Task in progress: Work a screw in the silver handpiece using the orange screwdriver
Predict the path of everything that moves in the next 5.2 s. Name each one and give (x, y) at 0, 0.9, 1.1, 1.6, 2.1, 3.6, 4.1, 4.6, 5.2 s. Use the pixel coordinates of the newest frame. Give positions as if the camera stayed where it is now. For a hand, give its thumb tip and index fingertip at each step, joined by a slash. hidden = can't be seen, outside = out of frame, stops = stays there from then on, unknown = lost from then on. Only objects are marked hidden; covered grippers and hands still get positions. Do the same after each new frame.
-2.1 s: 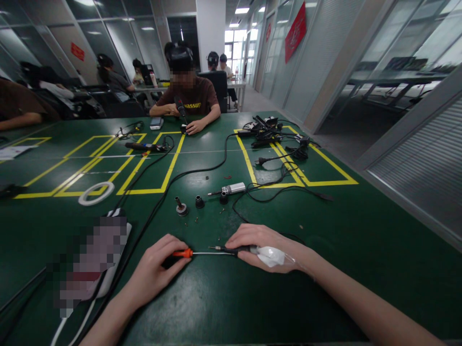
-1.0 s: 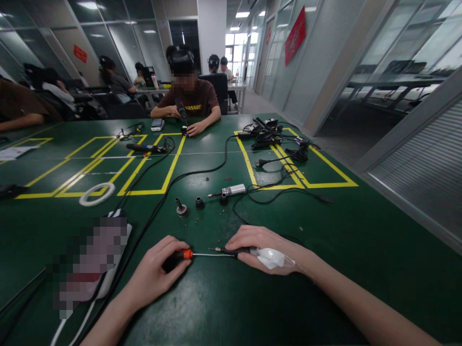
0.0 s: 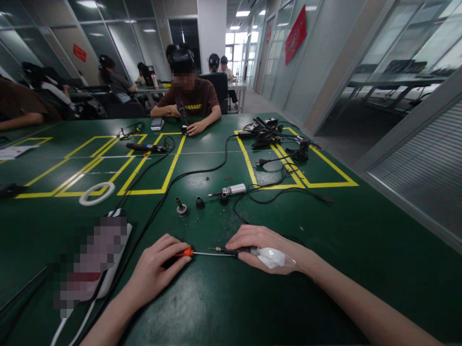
left hand: (188, 256)/(192, 252) (189, 257)/(192, 254) (188, 257)/(193, 253) (188, 258)/(192, 255) (188, 257)/(191, 258) (188, 257)/(194, 252) (188, 258)/(192, 254) (187, 256)/(187, 261) (189, 259)/(190, 260)

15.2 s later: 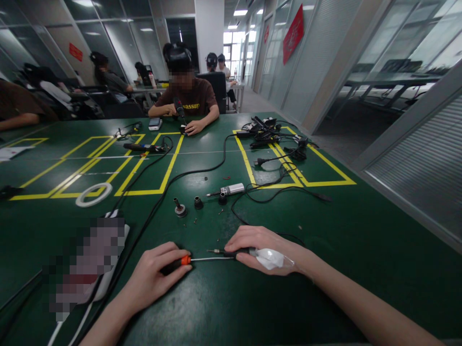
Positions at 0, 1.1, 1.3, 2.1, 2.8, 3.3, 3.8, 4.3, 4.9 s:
left hand: (188, 263)/(191, 261) (195, 263)/(184, 265) (195, 260)/(182, 266) (204, 256)/(185, 258) (199, 254)/(183, 258) (201, 252)/(186, 258) (200, 253)/(185, 261) (201, 254)/(188, 258) (201, 253)/(190, 257)

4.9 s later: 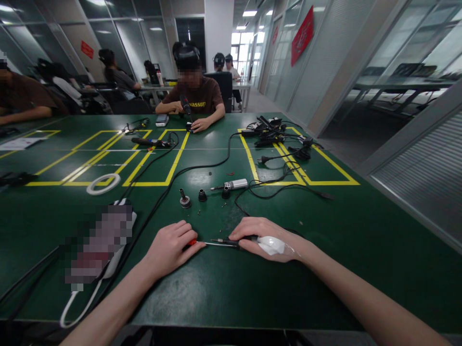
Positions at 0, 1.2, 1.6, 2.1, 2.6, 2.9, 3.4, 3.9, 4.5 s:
left hand: (203, 242)/(193, 246) (205, 243)/(194, 244) (202, 242)/(197, 244) (189, 243)/(190, 246) (197, 242)/(194, 242) (198, 242)/(196, 243) (190, 243)/(190, 247) (195, 243)/(192, 246) (194, 247)/(192, 246)

